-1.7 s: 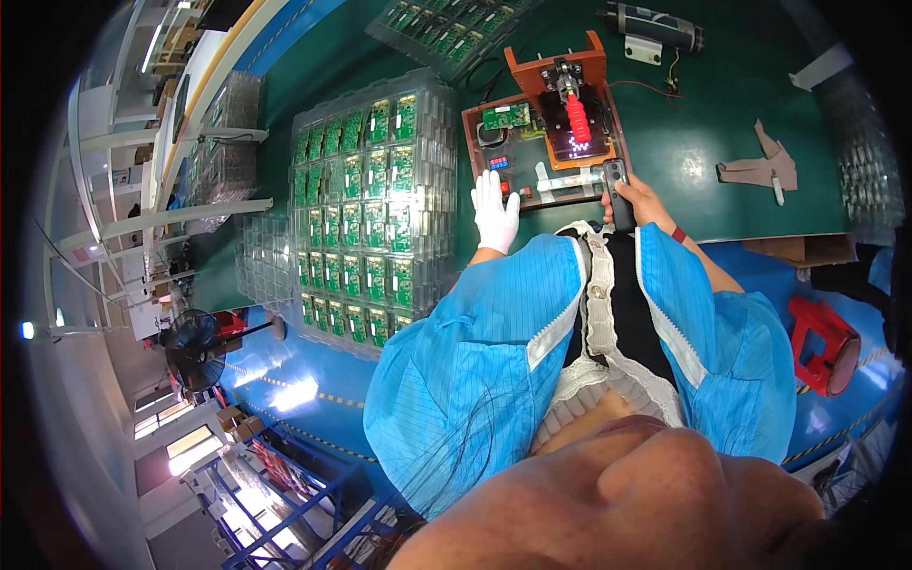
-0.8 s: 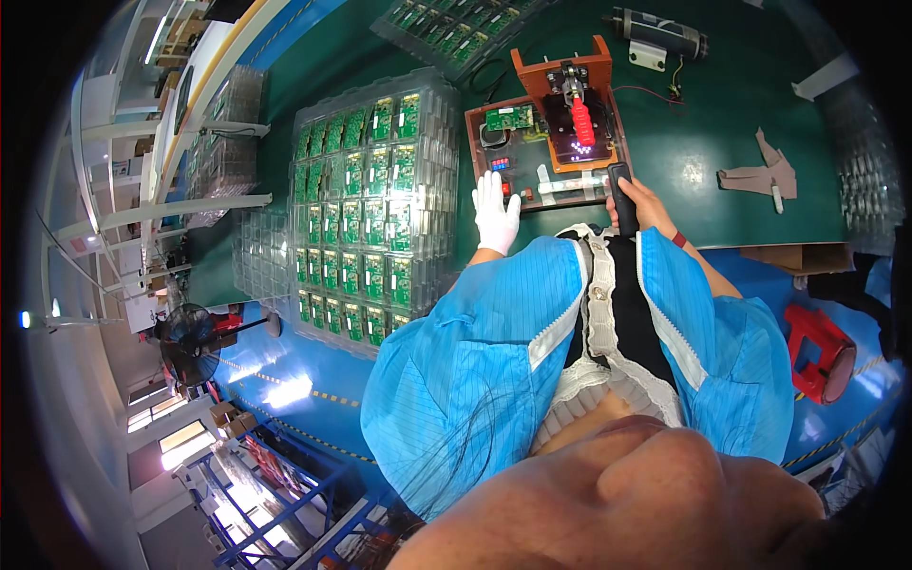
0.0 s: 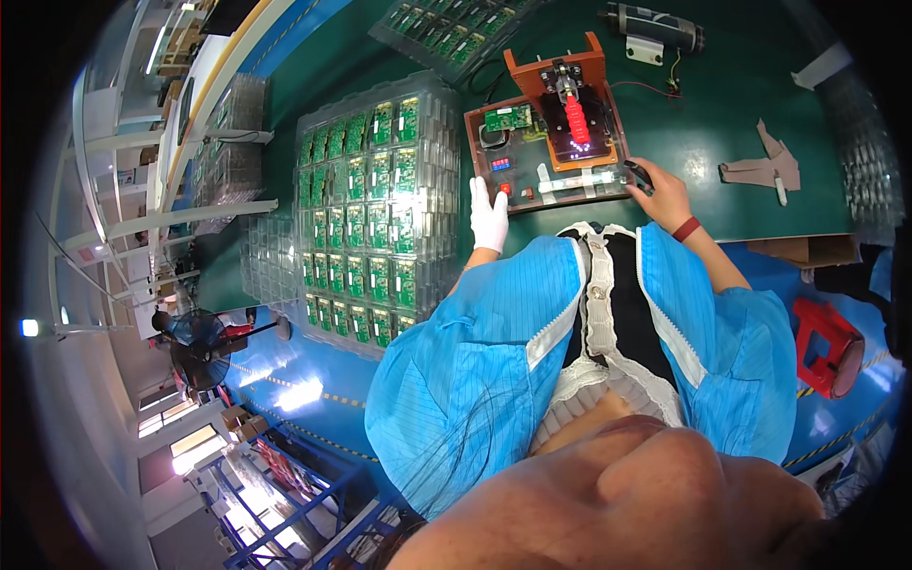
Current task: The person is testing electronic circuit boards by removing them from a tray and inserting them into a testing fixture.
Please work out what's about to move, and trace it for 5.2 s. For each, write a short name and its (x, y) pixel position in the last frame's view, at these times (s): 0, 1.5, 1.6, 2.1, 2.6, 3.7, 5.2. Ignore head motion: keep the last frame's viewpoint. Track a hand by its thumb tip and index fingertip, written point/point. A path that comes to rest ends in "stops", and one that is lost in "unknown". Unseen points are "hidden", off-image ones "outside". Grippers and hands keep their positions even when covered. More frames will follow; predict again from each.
black handheld remote control: (638, 177) (667, 137) (648, 145) (582, 1) (562, 12) (578, 3) (575, 7)
red-handled toggle clamp lever: (577, 120) (577, 120) (577, 120) (560, 29) (554, 25) (575, 16) (571, 18)
green circuit board: (581, 147) (581, 147) (581, 147) (581, 147) (577, 154) (308, 199) hidden
left hand: (500, 198)/(479, 181) (500, 193)/(474, 175) (500, 198)/(474, 180) (508, 189)/(487, 166) (584, 178)/(583, 165) (316, 207)/(309, 195) (400, 131)/(395, 104)
right hand: (635, 188)/(635, 161) (640, 142)/(649, 119) (619, 142)/(627, 114) (562, 24)/(568, 13) (541, 9)/(538, 3) (551, 2)/(548, 3) (553, 3)/(551, 6)

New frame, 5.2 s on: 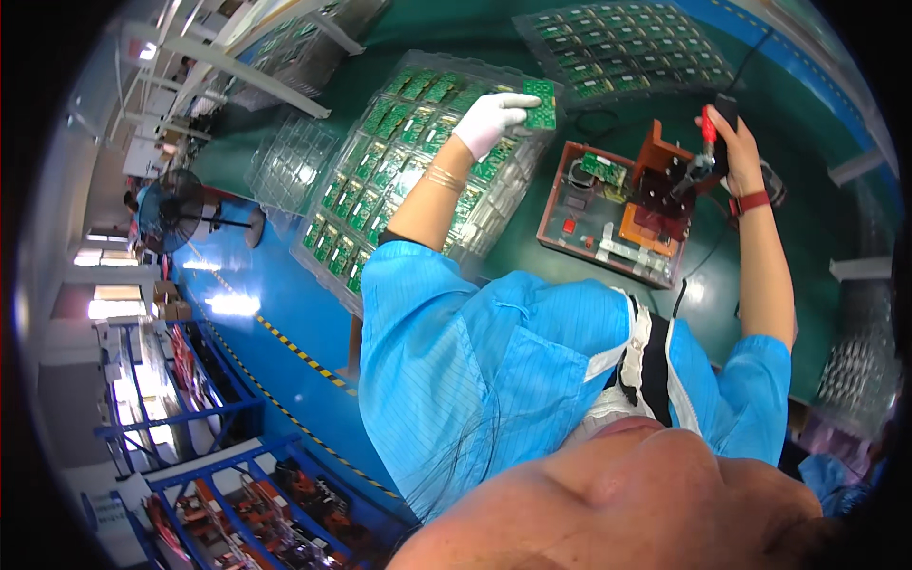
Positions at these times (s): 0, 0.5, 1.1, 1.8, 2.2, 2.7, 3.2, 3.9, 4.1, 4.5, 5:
black handheld remote control: (724, 125) (723, 108) (719, 122) (714, 115) (713, 117) hidden hidden hidden hidden hidden (716, 178)
red-handled toggle clamp lever: (708, 127) (700, 119) (692, 121) (684, 117) (683, 118) hidden hidden (685, 118) (688, 120) (687, 118) (688, 157)
green circuit board: (539, 104) (595, 189) (608, 212) (639, 228) (641, 230) (654, 237) stops
left hand: (522, 120)/(531, 95) (582, 191)/(582, 181) (582, 219)/(593, 205) (628, 231)/(644, 222) (629, 235)/(645, 227) (632, 249)/(643, 231) (632, 254)/(637, 234) (614, 242)/(621, 226) (620, 240)/(627, 221) (611, 246)/(622, 229) (602, 241)/(610, 227)
right hand: (714, 112)/(705, 110) (703, 110)/(697, 113) (696, 110)/(694, 119) stops

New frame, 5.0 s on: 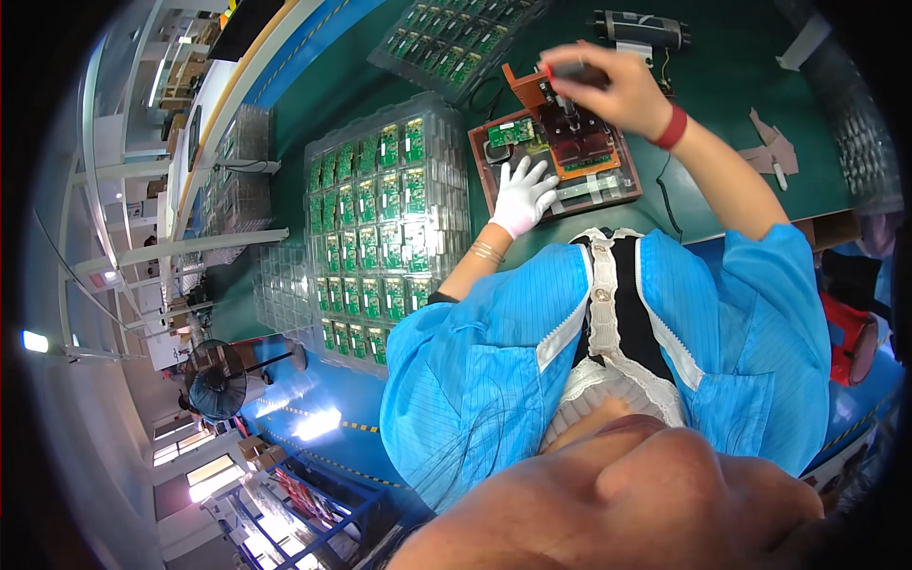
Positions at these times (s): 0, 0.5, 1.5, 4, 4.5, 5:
black handheld remote control: (579, 73) (625, 160) (639, 177) (659, 164) stops
red-handled toggle clamp lever: (551, 73) (580, 130) stops
left hand: (554, 194)/(554, 176) (505, 199)/(491, 179) (509, 200)/(491, 182) unknown
right hand: (565, 87)/(555, 67) (612, 164)/(604, 142) (635, 191)/(632, 166) (656, 164)/(651, 160) stops

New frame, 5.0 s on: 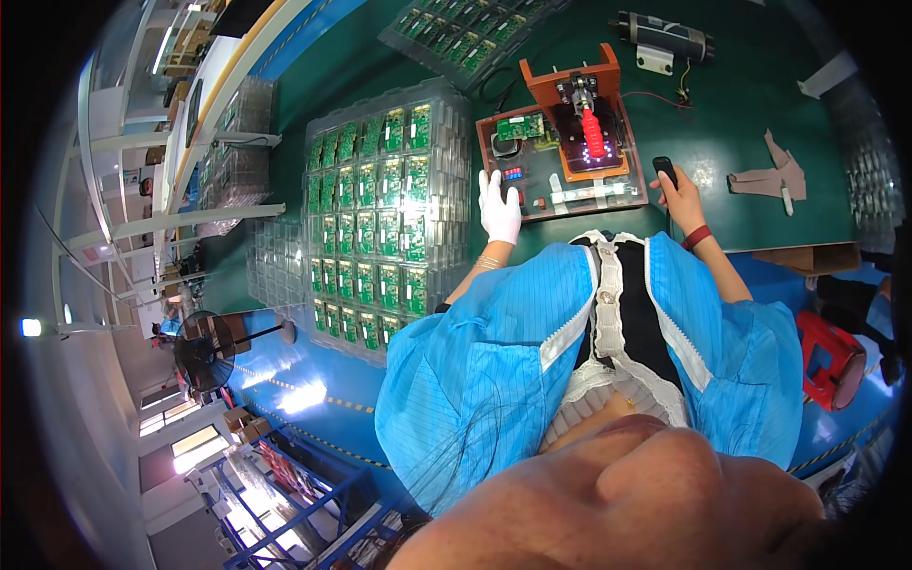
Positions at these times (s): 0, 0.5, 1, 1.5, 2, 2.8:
black handheld remote control: (665, 174) (647, 188) (672, 184) (673, 171) (672, 172) (667, 180)
right hand: (662, 176)/(658, 171) (645, 192)/(641, 183) (663, 178)/(658, 171) (672, 175)/(671, 152) (671, 177)/(669, 154) (664, 174)/(657, 170)

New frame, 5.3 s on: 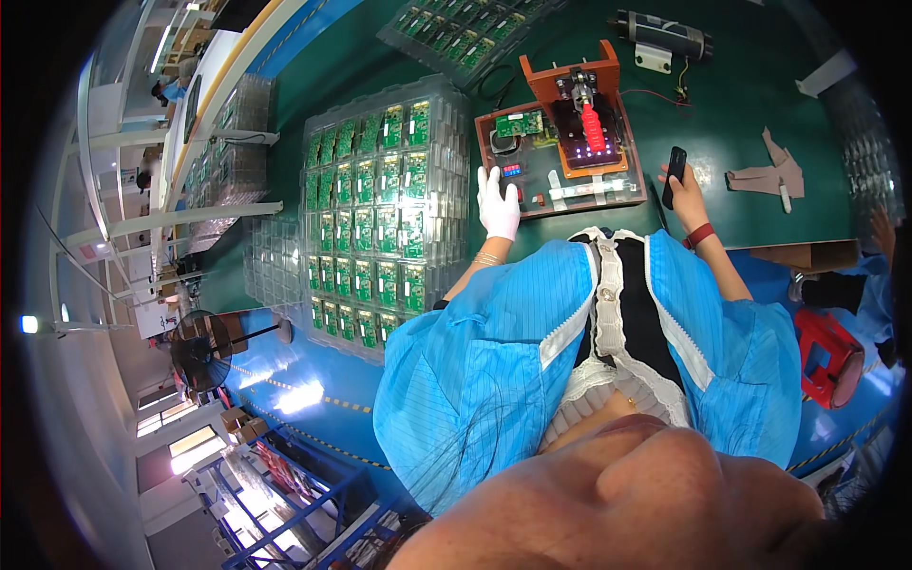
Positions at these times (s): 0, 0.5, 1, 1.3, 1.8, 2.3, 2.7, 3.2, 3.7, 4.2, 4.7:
black handheld remote control: (674, 175) (672, 176) (673, 177) (673, 179) (664, 177) (618, 215) (611, 213) stops
right hand: (673, 179)/(671, 160) (672, 181)/(670, 161) (673, 180)/(671, 161) (672, 177)/(672, 161) (655, 186)/(657, 173) (621, 224)/(614, 204) (612, 219)/(604, 197) (613, 217)/(605, 193) (614, 218)/(608, 194) stops

